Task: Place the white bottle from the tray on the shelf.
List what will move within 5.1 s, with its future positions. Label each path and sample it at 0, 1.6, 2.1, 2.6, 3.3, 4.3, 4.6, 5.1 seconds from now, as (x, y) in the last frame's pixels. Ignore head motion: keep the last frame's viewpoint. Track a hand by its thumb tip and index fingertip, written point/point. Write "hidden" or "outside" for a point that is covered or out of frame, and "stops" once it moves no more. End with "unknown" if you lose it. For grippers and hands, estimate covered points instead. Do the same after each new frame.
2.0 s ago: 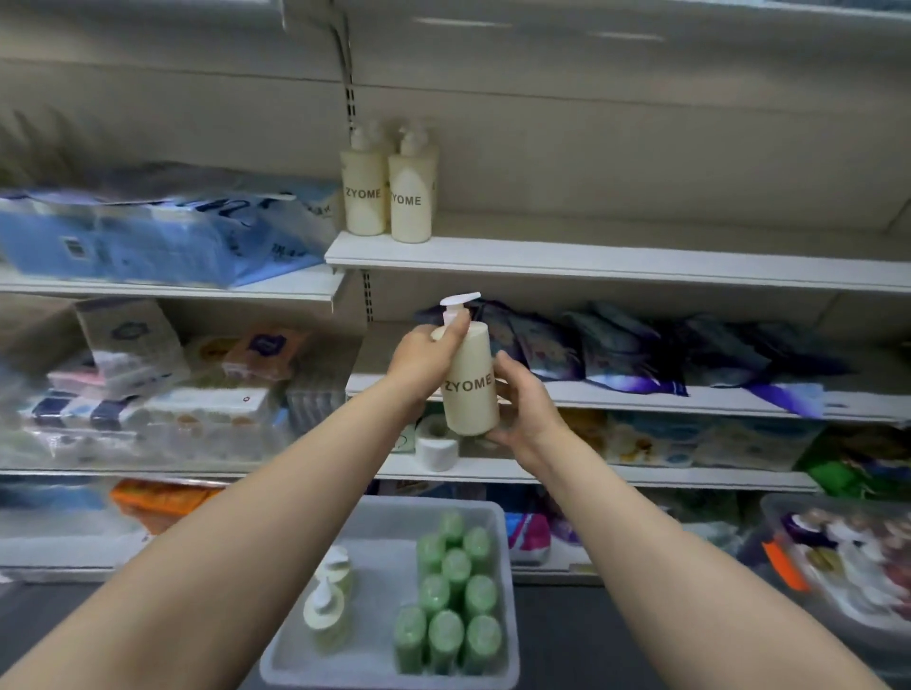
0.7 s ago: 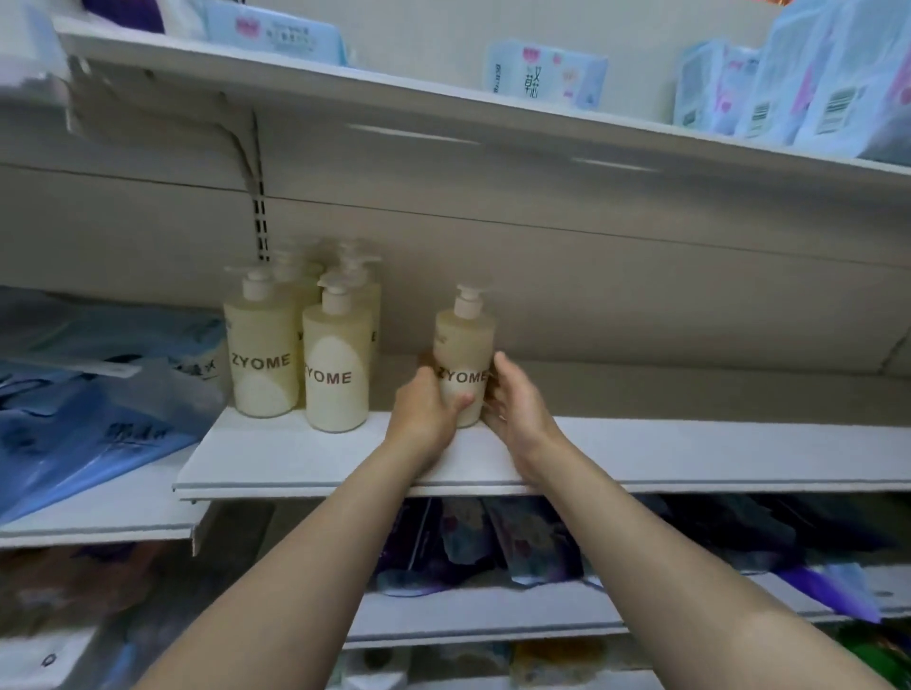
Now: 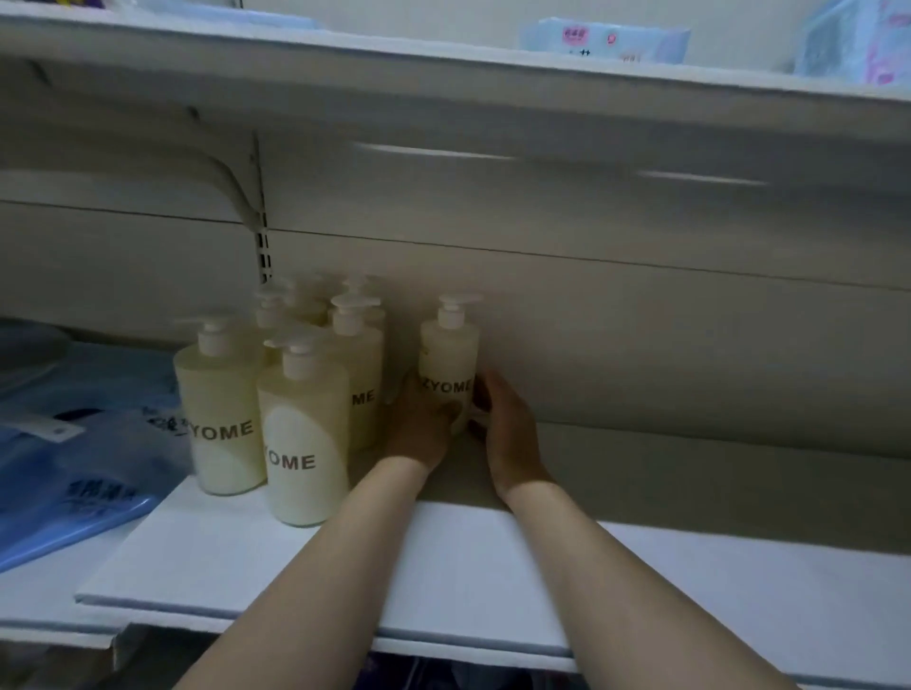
white ZYOME pump bottle: (448, 370) (418, 345) stops
left hand: (457, 406)/(429, 369) (443, 439)/(425, 452) outside outside outside outside outside outside/(422, 665)
right hand: (483, 374)/(454, 381) (476, 431)/(458, 433) outside outside outside outside outside outside

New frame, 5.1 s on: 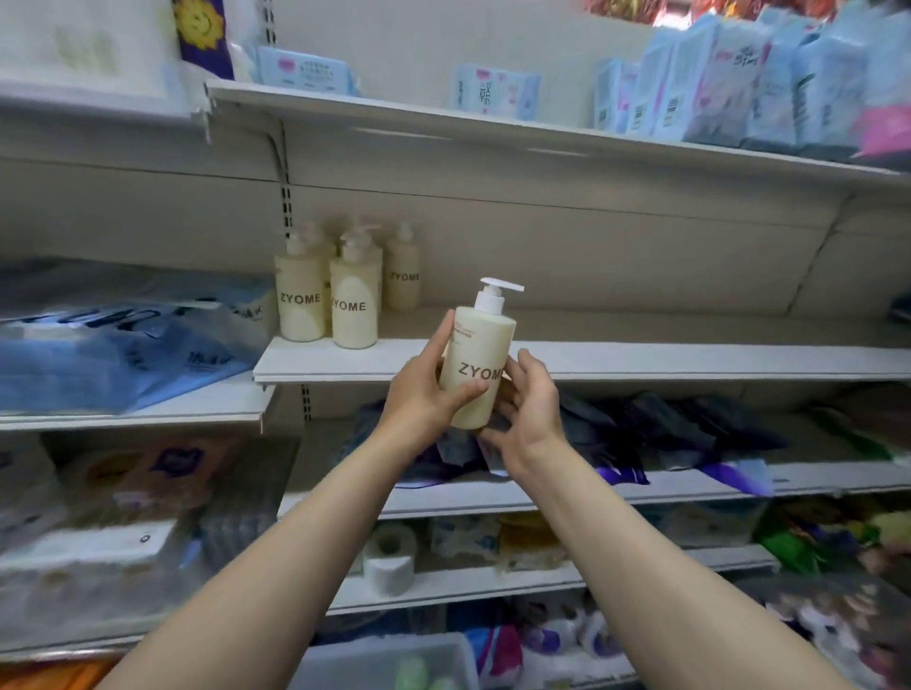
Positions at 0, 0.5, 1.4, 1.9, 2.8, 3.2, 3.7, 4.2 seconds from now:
white ZYOME pump bottle: (475, 363) (443, 313) (416, 282) (411, 280) (411, 279) (411, 280) (411, 278) (407, 272)
left hand: (488, 381)/(456, 305) (447, 331)/(423, 277) (414, 301)/(395, 295) (410, 299)/(389, 288) (409, 298)/(387, 287) (411, 297)/(385, 290) (411, 304)/(398, 308) (394, 360)/(388, 349)
right hand: (519, 356)/(480, 354) (475, 299)/(449, 308) (447, 272)/(425, 288) (441, 276)/(423, 287) (431, 270)/(429, 275) (424, 266)/(412, 277) (429, 265)/(426, 279) (426, 342)/(427, 329)

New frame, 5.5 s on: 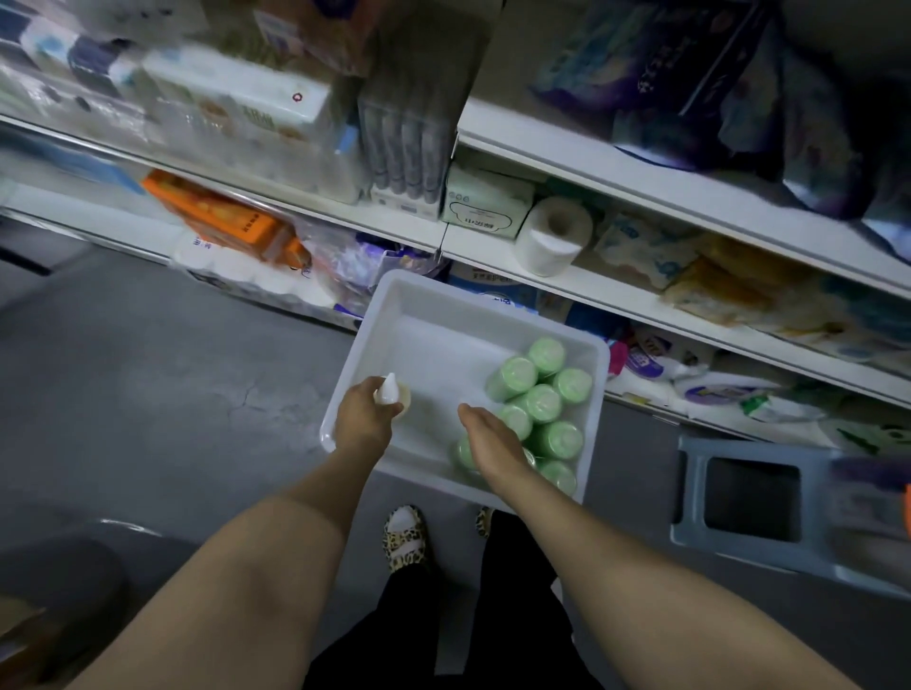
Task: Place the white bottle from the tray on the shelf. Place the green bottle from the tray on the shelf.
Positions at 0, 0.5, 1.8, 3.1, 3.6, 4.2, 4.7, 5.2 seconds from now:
white ZYOME pump bottle: (393, 398) (461, 383) outside outside stops
left hand: (400, 405)/(386, 386) (460, 322)/(450, 322) outside (801, 100)/(770, 58) (579, 415)/(560, 387) (560, 415)/(546, 391) (554, 407)/(542, 390) (554, 386)/(542, 372)
right hand: (465, 404)/(459, 412) (508, 355)/(494, 351) outside outside (627, 405)/(609, 413) (592, 406)/(575, 418) stops

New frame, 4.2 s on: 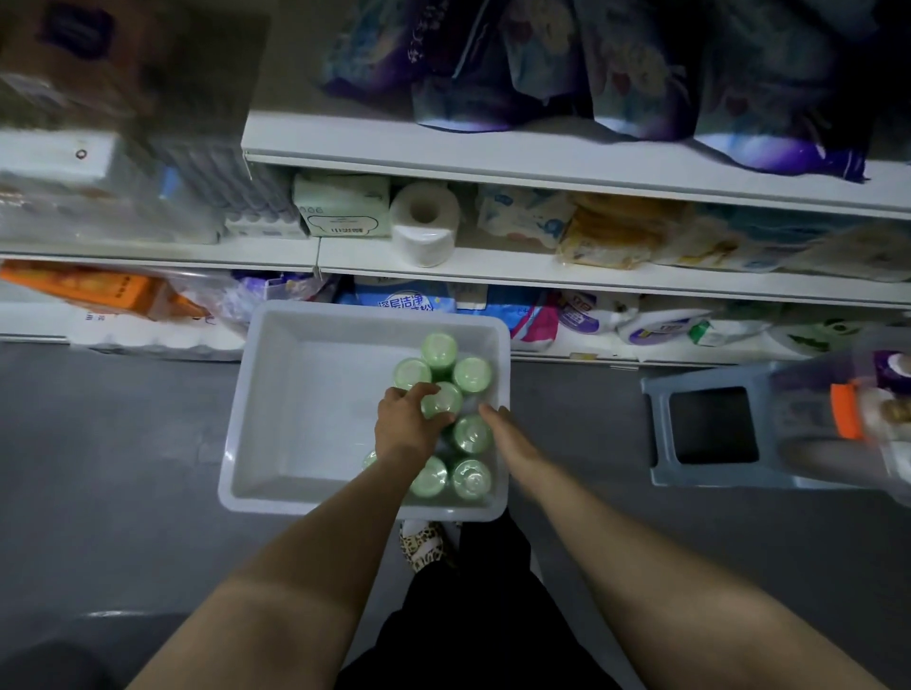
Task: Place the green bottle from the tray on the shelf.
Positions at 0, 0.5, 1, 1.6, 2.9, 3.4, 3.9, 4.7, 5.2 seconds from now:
green bottle: (443, 401) (439, 400) (435, 391) (448, 335) outside outside outside outside outside
left hand: (454, 413)/(438, 390) (449, 405)/(437, 389) (436, 386)/(425, 374) (437, 262)/(419, 269) unknown
right hand: (474, 398)/(481, 408) (472, 391)/(489, 399) (476, 392)/(483, 405) (480, 309)/(453, 317) unknown

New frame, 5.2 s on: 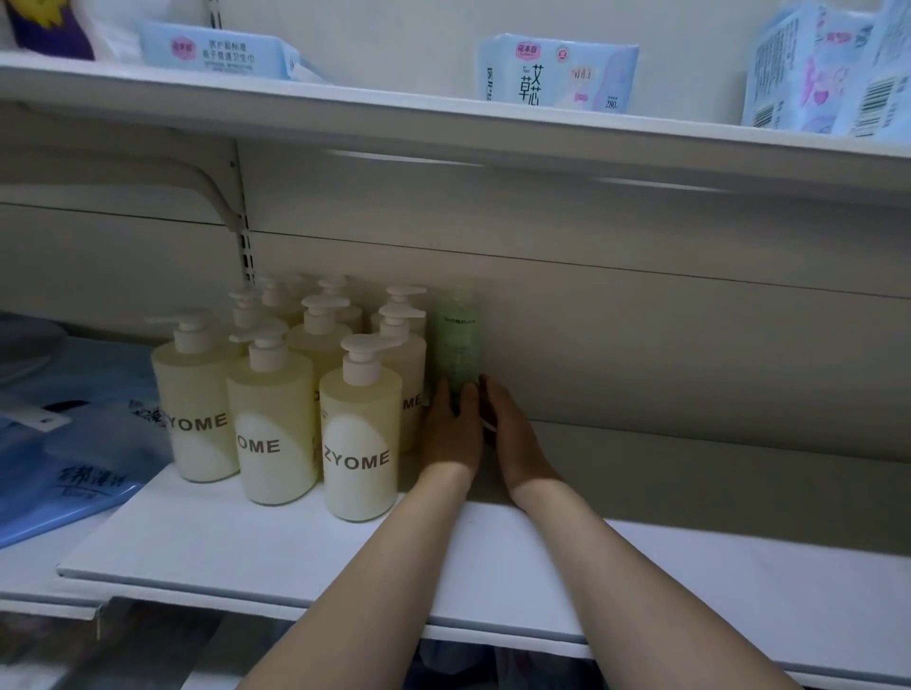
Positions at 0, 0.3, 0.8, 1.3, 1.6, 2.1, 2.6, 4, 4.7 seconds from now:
green bottle: outside outside outside outside outside outside outside (498, 519) (477, 376)
left hand: (466, 383)/(440, 371) (459, 387)/(440, 380) (465, 492)/(465, 485) outside outside outside outside (494, 620)/(465, 484) (460, 431)/(455, 432)
right hand: (483, 383)/(465, 381) (489, 386)/(473, 384) (523, 490)/(499, 475) outside outside outside outside (605, 595)/(525, 553) (510, 409)/(483, 404)

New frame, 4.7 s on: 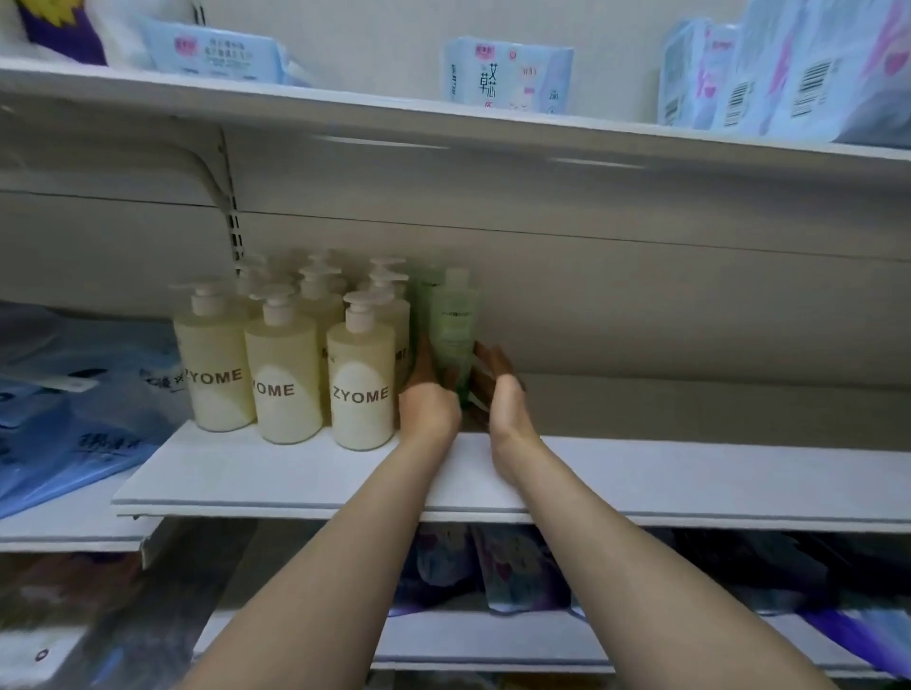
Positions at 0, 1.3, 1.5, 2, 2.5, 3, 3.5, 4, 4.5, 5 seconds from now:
green bottle: outside outside outside outside outside outside outside outside outside (449, 674)
left hand: (443, 376)/(438, 380) (442, 371)/(425, 368) (441, 378)/(428, 396) (392, 587)/(397, 569) outside outside outside outside outside outside/(413, 578)
right hand: (483, 351)/(461, 351) (469, 359)/(448, 360) (469, 370)/(445, 378) (494, 608)/(483, 556) outside outside outside outside outside (524, 671)/(466, 636)

